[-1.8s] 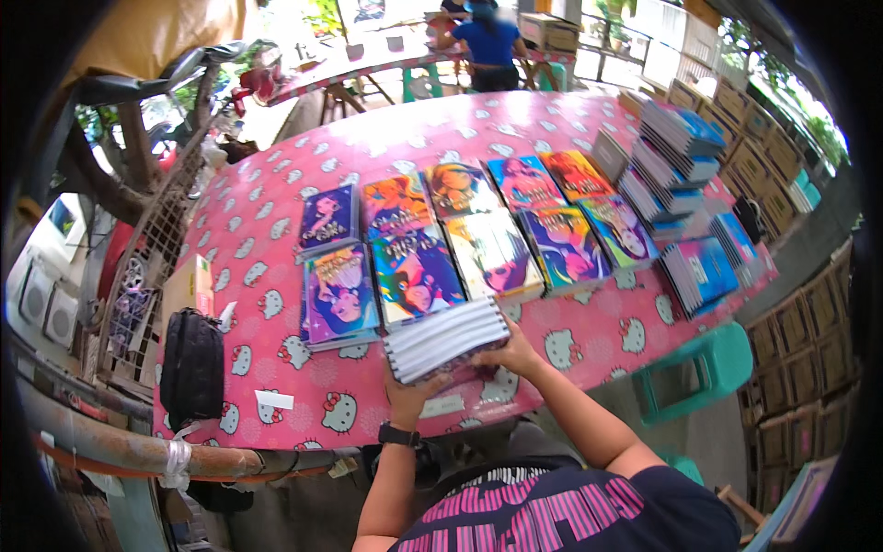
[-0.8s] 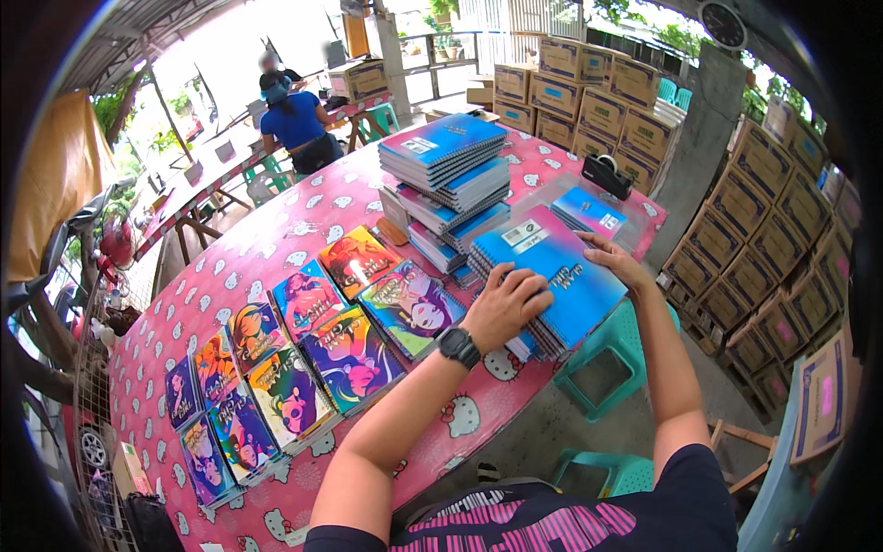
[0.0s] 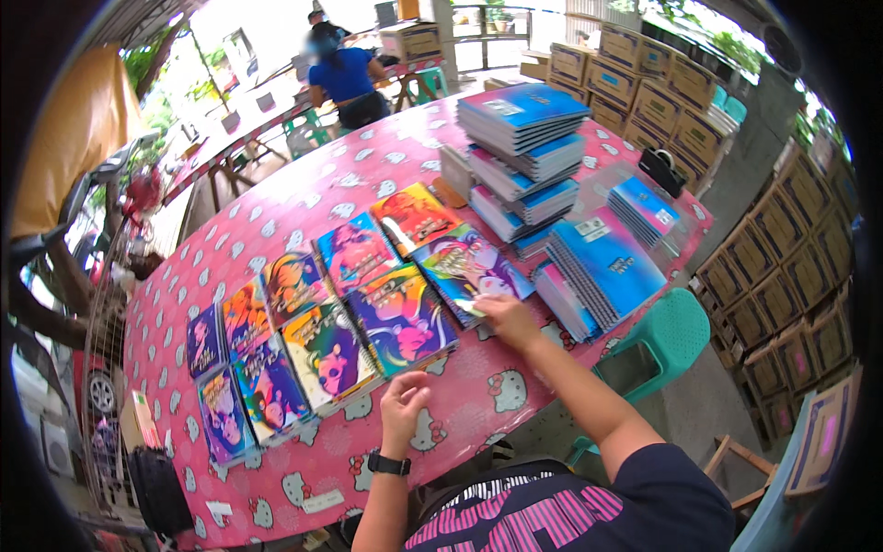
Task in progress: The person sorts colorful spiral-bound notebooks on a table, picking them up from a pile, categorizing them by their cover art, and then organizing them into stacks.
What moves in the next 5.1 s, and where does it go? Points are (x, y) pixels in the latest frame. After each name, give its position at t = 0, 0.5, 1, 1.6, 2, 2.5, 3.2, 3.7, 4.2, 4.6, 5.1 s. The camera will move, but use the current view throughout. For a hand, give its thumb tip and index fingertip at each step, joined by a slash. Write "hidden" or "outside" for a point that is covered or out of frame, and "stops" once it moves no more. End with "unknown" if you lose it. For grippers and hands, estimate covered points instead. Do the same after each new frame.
bundle of assorted Glam Girl notebooks: (472, 273) (406, 397) (385, 465) (364, 470) (365, 476) (366, 481) (339, 483) (342, 482) (333, 479) (341, 482) (330, 489)
red and yellow notebook: (415, 217) (417, 213) (390, 269) (353, 472) (359, 478) hidden hidden hidden hidden hidden hidden
purple-haired girl multicolor notebook: (402, 319) (402, 319) (402, 319) (402, 319) (394, 318) (365, 486) (334, 484) hidden hidden hidden hidden
pink and cyan notebook: (357, 251) (357, 251) (357, 251) (357, 251) (357, 251) (357, 251) (291, 374) (337, 480) (328, 479) hidden hidden
green-haired girl notebook: (330, 355) (330, 355) (330, 355) (330, 355) (330, 355) (330, 355) (330, 355) (330, 355) (312, 399) (332, 488) (325, 493)
amber and navy portrait notebook: (295, 283) (295, 283) (295, 283) (295, 283) (295, 283) (295, 283) (295, 283) (295, 283) (295, 283) (291, 286) (256, 333)
left hand: (425, 390)/(421, 375) (398, 417)/(395, 401) (348, 476)/(364, 461) (349, 482)/(348, 470) (351, 485)/(345, 465) (343, 480)/(341, 469) (282, 481)/(304, 464) (324, 493)/(313, 469) (290, 479)/(303, 465) (319, 489)/(314, 475) (287, 490)/(298, 476)
right hand: (486, 315)/(475, 303) (419, 250)/(414, 224) (410, 309)/(392, 294) (440, 315)/(444, 284) (418, 368)/(397, 332) (358, 428)/(347, 414) (321, 415)/(309, 409) (391, 340)/(396, 312) (348, 438)/(334, 425) (308, 323)/(295, 295) (291, 341)/(283, 340)

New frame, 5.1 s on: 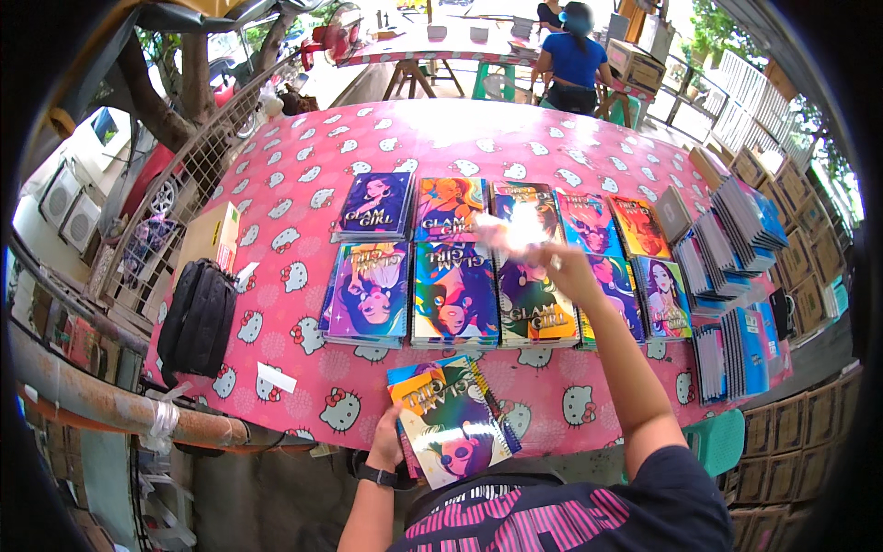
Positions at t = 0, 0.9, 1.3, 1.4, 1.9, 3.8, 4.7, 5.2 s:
bundle of assorted Glam Girl notebooks: (450, 421) (424, 431) (420, 427) (421, 424) (420, 427) (459, 387) (766, 344) (746, 347)
blue and teal portrait notebook: (455, 293) (421, 439) (417, 427) hidden hidden hidden hidden hidden
orange-haired girl notebook: (450, 210) (454, 207) (419, 318) (412, 423) hidden hidden hidden hidden
blue-haired girl violet notebook: (368, 290) (368, 290) (368, 290) (368, 290) (404, 420) hidden hidden hidden
left hand: (401, 401)/(414, 390) (396, 426)/(388, 405) (363, 408)/(385, 398) (365, 409)/(389, 398) (367, 423)/(381, 408) (452, 425)/(427, 386) (755, 314)/(750, 303) (734, 306)/(730, 308)
right hand: (538, 262)/(528, 255) (452, 237)/(454, 216) (447, 327)/(429, 327) (407, 370)/(404, 353) (417, 391)/(399, 380) (490, 426)/(512, 373) (787, 373)/(786, 369) (775, 378)/(767, 365)

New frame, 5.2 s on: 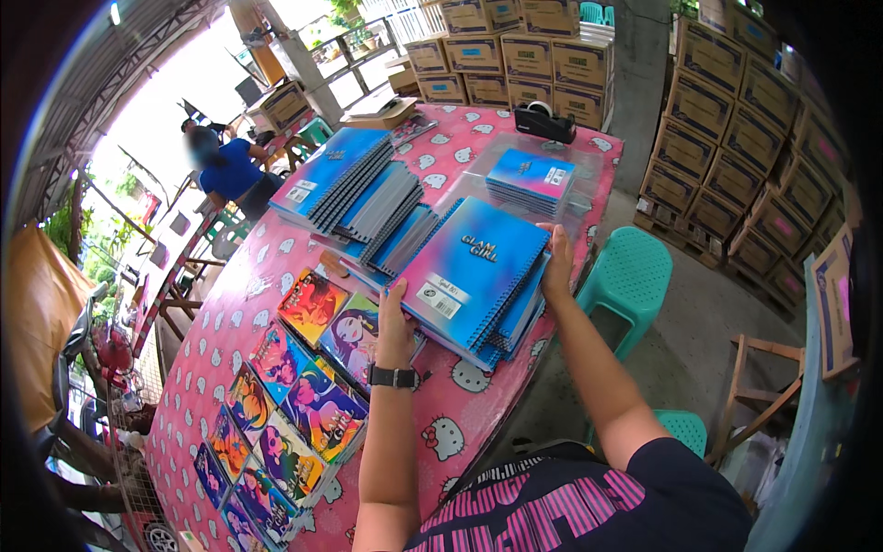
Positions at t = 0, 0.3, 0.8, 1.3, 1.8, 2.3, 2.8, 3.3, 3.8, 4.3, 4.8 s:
bundle of assorted Glam Girl notebooks: (362, 335) (362, 335) (374, 345) (390, 488) (375, 515) (378, 532) (372, 542) (364, 546) (367, 542) (366, 543) outside
red and yellow notebook: (313, 305) (313, 305) (313, 305) (313, 304) (299, 438) (380, 537) hidden hidden hidden hidden hidden
purple-haired girl multicolor notebook: (327, 408) (327, 408) (327, 408) (327, 408) (328, 410) (328, 411) (370, 547) (362, 550) (363, 545) hidden hidden
pink and cyan notebook: (279, 359) (279, 359) (279, 359) (279, 359) (279, 359) (279, 359) (279, 359) (281, 358) (252, 364) (358, 551) hidden
green-haired girl notebook: (290, 458) (290, 458) (290, 458) (290, 458) (290, 458) (290, 458) (290, 458) (290, 458) (290, 458) (291, 461) outside
left hand: (400, 281)/(407, 278) (394, 297)/(381, 294) (345, 452)/(352, 439) (376, 504)/(370, 492) (335, 534)/(349, 513) (352, 542)/(349, 533) (346, 550)/(342, 543) outside outside/(342, 548) outside/(337, 549) outside
right hand: (557, 230)/(536, 228) (552, 235)/(542, 222) (394, 389)/(376, 372) (323, 336)/(313, 319) (326, 465)/(317, 459) (355, 445)/(335, 435) (298, 471)/(289, 459) (292, 398)/(283, 378) (260, 374)/(249, 368) (319, 496)/(291, 478) (318, 550)/(299, 542)

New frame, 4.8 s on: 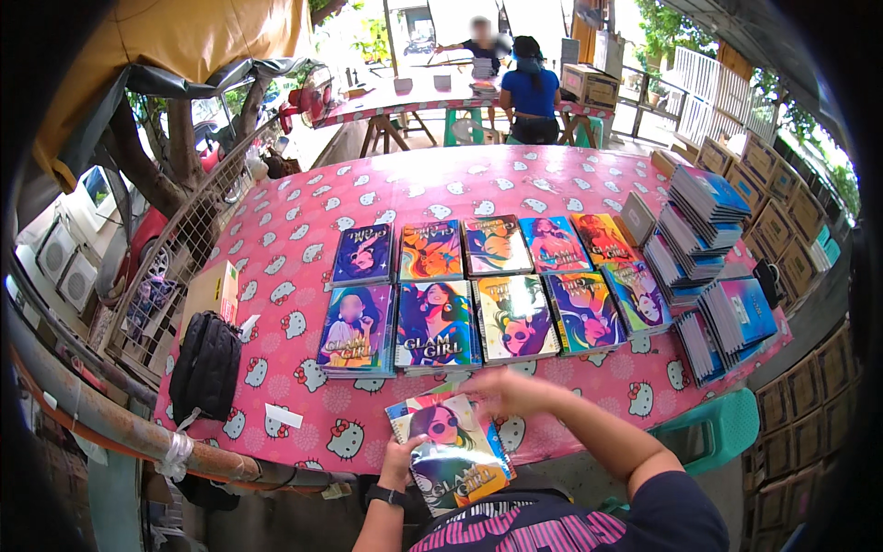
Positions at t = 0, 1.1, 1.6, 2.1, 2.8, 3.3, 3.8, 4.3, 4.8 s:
bundle of assorted Glam Girl notebooks: (453, 448) (449, 445) (435, 449) (433, 450) (417, 440) (413, 442) (407, 440) (429, 423) (431, 390)
amber and navy portrait notebook: (497, 244) (452, 449) (439, 454) hidden hidden hidden hidden hidden hidden
blue and teal portrait notebook: (436, 324) (436, 321) (428, 326) (433, 452) hidden hidden hidden hidden hidden
orange-haired girl notebook: (430, 250) (430, 250) (430, 250) (436, 248) (413, 436) hidden hidden hidden hidden
blue-haired girl violet notebook: (356, 327) (356, 327) (356, 327) (356, 327) (353, 327) (410, 445) (370, 452) hidden hidden
dark purple notebook: (363, 254) (363, 254) (363, 254) (363, 254) (363, 254) (366, 253) (425, 433) (447, 433) hidden
left hand: (422, 433)/(421, 422) (419, 439)/(416, 429) (381, 436)/(396, 429) (396, 447)/(393, 436) (382, 453)/(379, 438) (389, 451)/(386, 437) (364, 443)/(381, 431) (428, 468)/(387, 429) (423, 429)/(390, 398)
right hand: (479, 404)/(461, 382) (442, 366)/(433, 336) (436, 375)/(421, 353) (441, 277)/(443, 268) (367, 365)/(357, 355) (383, 281)/(377, 261) (448, 390)/(441, 365) (460, 417)/(451, 375) (459, 410)/(463, 348)

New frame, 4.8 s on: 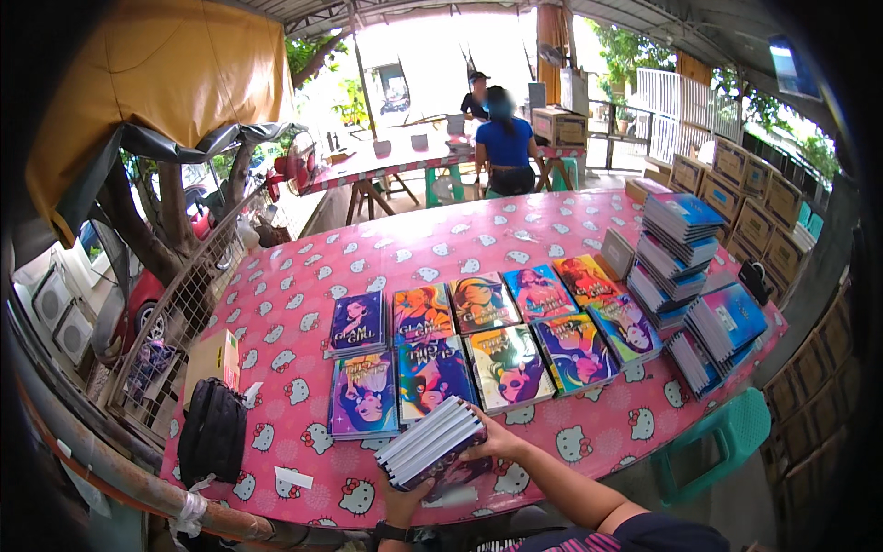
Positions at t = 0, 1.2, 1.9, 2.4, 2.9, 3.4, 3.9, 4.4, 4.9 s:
bundle of assorted Glam Girl notebooks: (432, 446) (739, 330) (736, 294) stops
bundle of assorted Glam Girl notebooks: (625, 327) (625, 327) (625, 327) (624, 332) (582, 384) (545, 390) (552, 394) (528, 459) (504, 469)
red and yellow notebook: (584, 277) (584, 277) (584, 277) (584, 277) (584, 277) (581, 280) (569, 380) (532, 455) hidden
purple-haired girl multicolor notebook: (575, 353) (575, 353) (575, 353) (575, 353) (575, 353) (575, 353) (575, 353) (572, 351) (504, 479)
left hand: (429, 483)/(394, 457) (724, 339)/(741, 328) (690, 341)/(684, 314) (556, 404)/(554, 399) (556, 370)/(561, 370) (517, 401)/(510, 392) (525, 401)/(523, 389) (494, 480)/(498, 467) (489, 488)/(482, 485)
right hand: (461, 461)/(457, 403) (773, 327)/(755, 310) (740, 317)/(740, 293) (626, 371)/(622, 355) (598, 358)/(589, 354) (567, 314)/(564, 301) (578, 374)/(568, 364) (576, 401)/(568, 379) (523, 330)/(524, 302)

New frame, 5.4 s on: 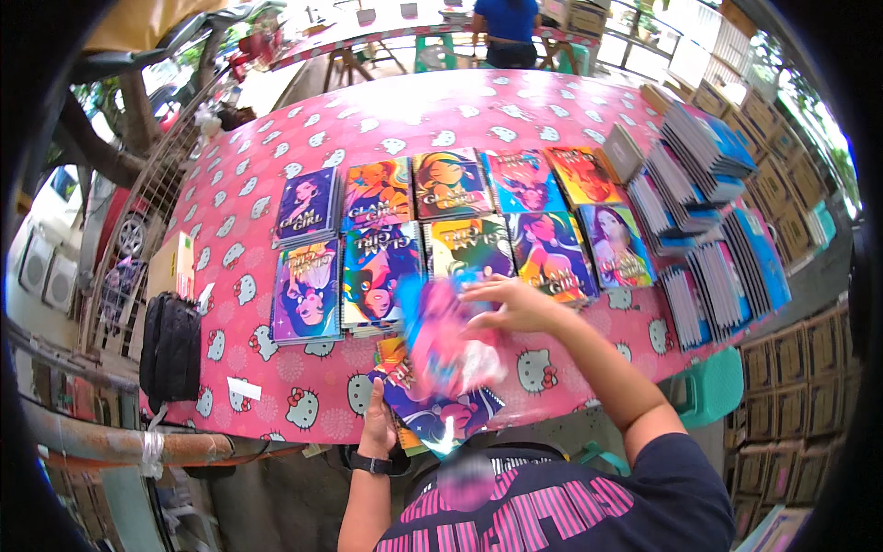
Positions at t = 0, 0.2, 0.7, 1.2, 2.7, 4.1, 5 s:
bundle of assorted Glam Girl notebooks: (435, 400) (420, 402) (416, 408) (392, 420) (355, 429) (430, 403) (461, 392)
pink and cyan notebook: (450, 335) (416, 408) hidden hidden hidden hidden hidden
green-haired girl notebook: (469, 248) (466, 265) (418, 415) (396, 424) hidden hidden hidden
amber and navy portrait notebook: (451, 182) (451, 182) (444, 185) (386, 326) hidden hidden hidden
blue-haired girl violet notebook: (306, 290) (306, 290) (306, 290) (306, 290) (295, 332) hidden hidden
left hand: (383, 381)/(401, 374) (396, 402)/(393, 388) (388, 408)/(387, 393) (330, 403)/(354, 392) (321, 433)/(322, 420) (420, 432)/(372, 372) (451, 414)/(431, 387)
right hand: (476, 319)/(466, 283) (472, 316)/(459, 293) (446, 233)/(447, 202) (413, 323)/(406, 312) (325, 359)/(316, 341) (473, 427)/(465, 347) (490, 388)/(487, 345)

